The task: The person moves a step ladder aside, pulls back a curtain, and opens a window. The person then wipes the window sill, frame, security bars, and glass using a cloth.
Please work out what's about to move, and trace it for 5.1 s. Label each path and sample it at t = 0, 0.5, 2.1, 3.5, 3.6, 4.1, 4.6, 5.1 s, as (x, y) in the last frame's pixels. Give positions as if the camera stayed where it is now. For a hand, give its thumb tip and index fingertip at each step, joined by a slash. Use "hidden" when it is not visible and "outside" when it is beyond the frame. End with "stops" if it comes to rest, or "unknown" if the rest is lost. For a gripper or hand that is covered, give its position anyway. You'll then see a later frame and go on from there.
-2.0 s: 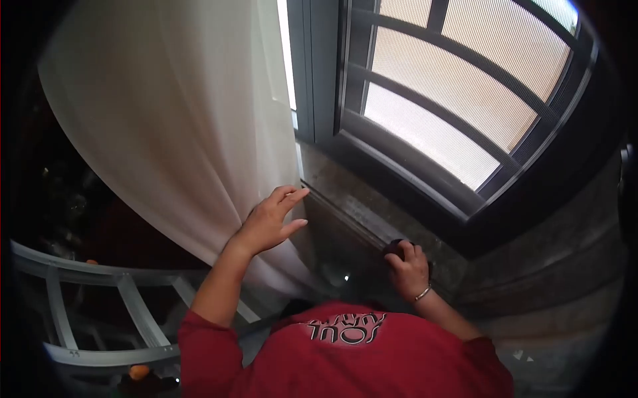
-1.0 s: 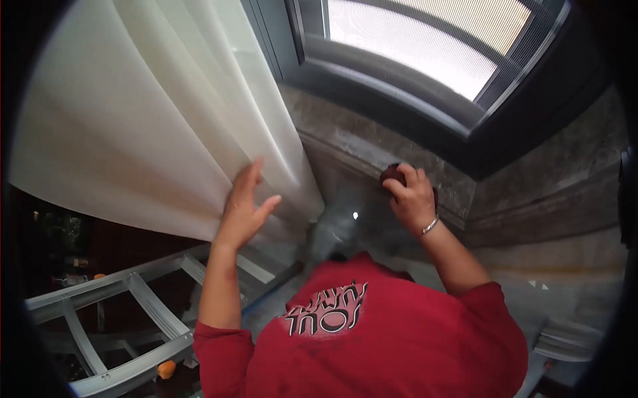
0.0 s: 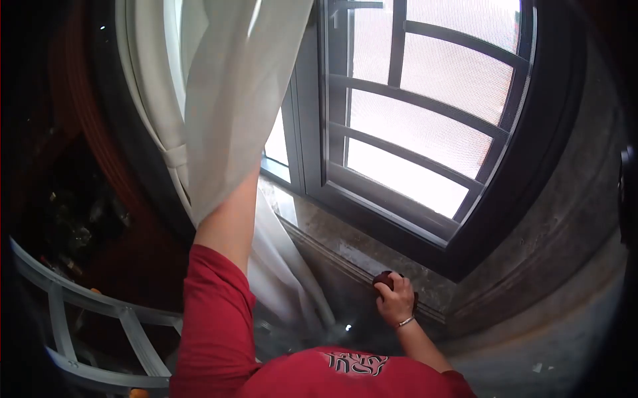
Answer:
dark red cloth: (390, 285) (392, 291) (400, 289) (321, 324) (315, 327) (308, 350) (338, 353) (422, 322)
sheer white curtain: (239, 119) (242, 80) (229, 190) (250, 120) (256, 122) (278, 169) (281, 169) (270, 158)
grey mesh window screen: (424, 109) (424, 109) (389, 148) (523, 246) (517, 250) (377, 363) stops
left hand: (251, 113)/(256, 108) (249, 51)/(273, 37) outside (172, 201)/(286, 166) (172, 199)/(280, 146) (295, 96)/(328, 55) (268, 89)/(289, 63) (271, 98)/(281, 71)
right hand: (381, 295)/(378, 287) (385, 301)/(382, 292) (394, 299)/(394, 287) (319, 326)/(342, 327) (315, 330)/(338, 332) (310, 358)/(331, 355) (353, 371)/(360, 358) (432, 336)/(446, 323)

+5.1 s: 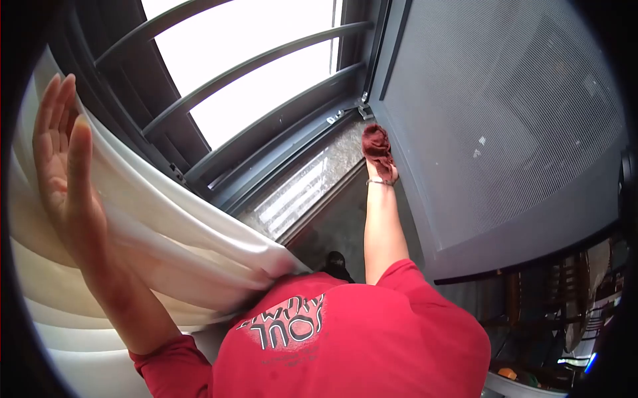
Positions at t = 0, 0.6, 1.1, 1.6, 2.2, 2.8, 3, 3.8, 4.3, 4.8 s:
dark red cloth: (377, 148) (355, 143) (418, 144) (408, 243) (343, 150) (316, 134) (286, 166) (357, 138) (313, 168) (341, 114)
sheer white curtain: (150, 234) (170, 206) (148, 215) (145, 214) (153, 197) (150, 194) (152, 212) (143, 213) (146, 224) (165, 242)
left hand: (81, 131)/(59, 82) (117, 112)/(100, 68) (115, 126)/(96, 73) (87, 139)/(85, 74) (120, 151)/(105, 95) (117, 168)/(97, 117) (120, 166)/(101, 117) (104, 187)/(91, 141) (121, 158)/(110, 116) (137, 190)/(122, 157)
right hand: (394, 144)/(390, 129) (364, 124)/(370, 114) (389, 134)/(395, 129) (408, 251)/(418, 236) (352, 132)/(357, 122) (316, 133)/(320, 131) (283, 159)/(286, 150) (350, 145)/(362, 130) (313, 171)/(316, 156) (337, 120)/(351, 96)

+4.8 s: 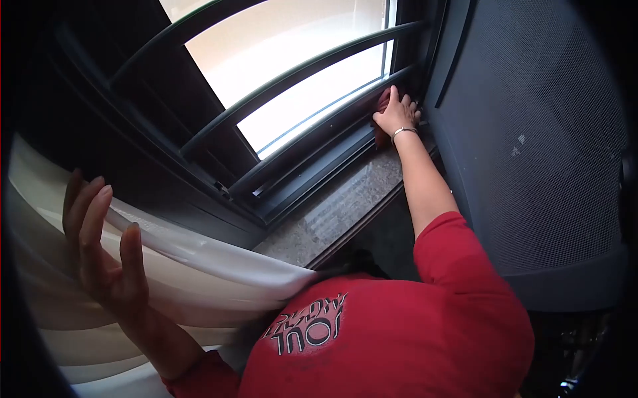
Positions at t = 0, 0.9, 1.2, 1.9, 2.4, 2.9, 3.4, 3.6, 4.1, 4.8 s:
dark red cloth: (385, 107) (287, 178) (314, 150) (320, 144) (369, 128) (390, 122) (370, 82) (274, 141) (410, 43) (271, 94)
sheer white curtain: (164, 284) (174, 289) (172, 295) (129, 311) (182, 279) (182, 277) (191, 277) (185, 285) (100, 268) (84, 248)
left hand: (130, 223)/(106, 188) (129, 209)/(115, 180) (132, 212)/(116, 185) (81, 235)/(65, 208) (160, 240)/(132, 212) (158, 228)/(118, 198) (151, 213)/(116, 185) (151, 212)/(117, 186) (164, 203)/(134, 178) (161, 191)/(132, 162)
right hand: (380, 115)/(395, 87) (277, 210)/(275, 192) (311, 175)/(315, 165) (312, 170)/(312, 161) (373, 126)/(371, 114) (388, 118)/(390, 113) (362, 91)/(367, 85) (267, 174)/(265, 157) (409, 38)/(414, 32) (274, 123)/(269, 105)

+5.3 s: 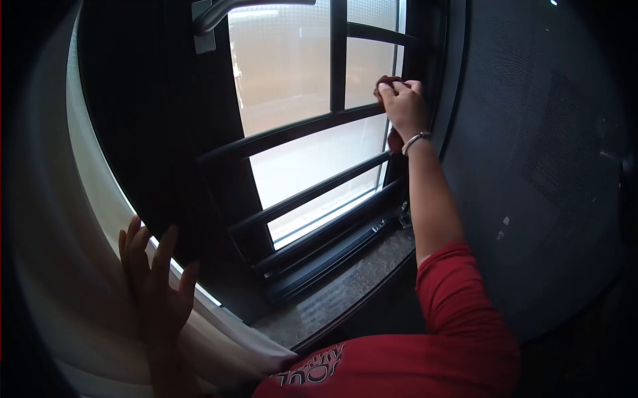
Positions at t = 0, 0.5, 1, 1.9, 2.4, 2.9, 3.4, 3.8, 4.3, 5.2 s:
dark red cloth: (391, 95) (242, 120) (368, 62) (418, 96) (390, 227) (378, 255) (359, 283) (385, 247) (368, 242) (328, 261)
sheer white curtain: (85, 269) (72, 261) (76, 239) (91, 274) (182, 331) (179, 338) (177, 338) (178, 338) (180, 332) (177, 354)
left hand: (188, 264)/(173, 230) (188, 256)/(173, 218) (192, 258)/(179, 221) (190, 263)/(163, 226) (159, 251)/(130, 212) (150, 250)/(119, 206) (135, 253)/(103, 212) (139, 251)/(106, 207) (150, 251)/(117, 207) (156, 293)/(146, 256)
right hand: (383, 84)/(390, 85) (244, 147)/(244, 125) (368, 67)/(368, 57) (442, 78)/(423, 67) (410, 205)/(395, 202) (400, 213)/(397, 215) (346, 289)/(360, 257) (388, 239)/(402, 224) (369, 237)/(381, 225) (329, 256)/(331, 239)

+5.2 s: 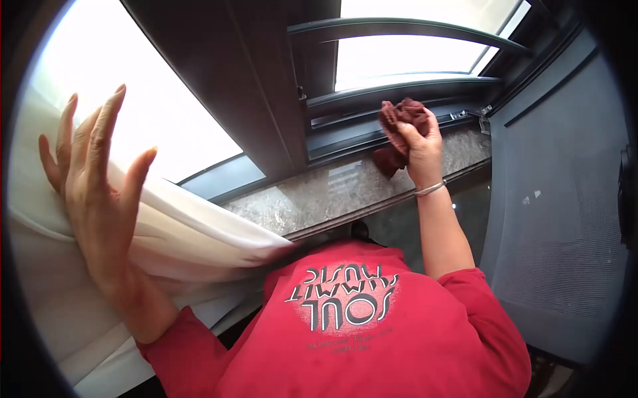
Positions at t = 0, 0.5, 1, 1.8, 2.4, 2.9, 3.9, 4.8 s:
dark red cloth: (401, 129) (381, 128) (354, 162) (351, 157) (366, 156) stops
sheer white curtain: (159, 249) (161, 277) (81, 204) (32, 163) (27, 152) (27, 142) (30, 121) (60, 177)
glass window sash with silver handle: (419, 20) (419, 20) (419, 20) (419, 20) outside outside outside outside
left hand: (141, 149)/(122, 90) (125, 195)/(105, 163) (154, 143)/(144, 118) (231, 115)/(165, 62) (252, 114)/(182, 43) (255, 115)/(190, 43) (255, 104)/(192, 29) (257, 101)/(188, 23)
right hand: (399, 124)/(405, 104) (385, 143)/(380, 122) (344, 149)/(347, 117) (328, 169)/(330, 137) unknown

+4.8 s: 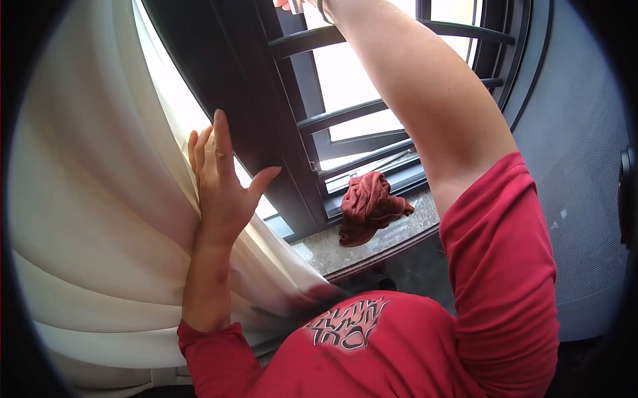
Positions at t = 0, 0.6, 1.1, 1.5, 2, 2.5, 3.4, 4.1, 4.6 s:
dark red cloth: (371, 206) (371, 206) (363, 204) (387, 185) (401, 184) (355, 236) (461, 198) (430, 212) (422, 202)
sheer white curtain: (120, 199) (131, 208) (157, 208) (173, 210) (199, 231) (214, 242) (219, 245) (222, 246) (197, 227)
glass window sash with silver handle: (389, 45) (375, 41) (378, 94) stops
left hand: (273, 168)/(218, 109) (282, 157)/(242, 96) (279, 163)/(233, 103) (265, 175)/(209, 120) (251, 180)/(185, 131) (238, 172)/(175, 123) (232, 175)/(170, 131) (234, 170)/(173, 127) (245, 164)/(191, 116)
right hand: outside outside (375, 231)/(366, 200) (394, 197)/(383, 189) (400, 196)/(404, 173) (349, 260)/(350, 246) (456, 188)/(477, 185) (427, 209)/(441, 187) (426, 185)/(431, 180)

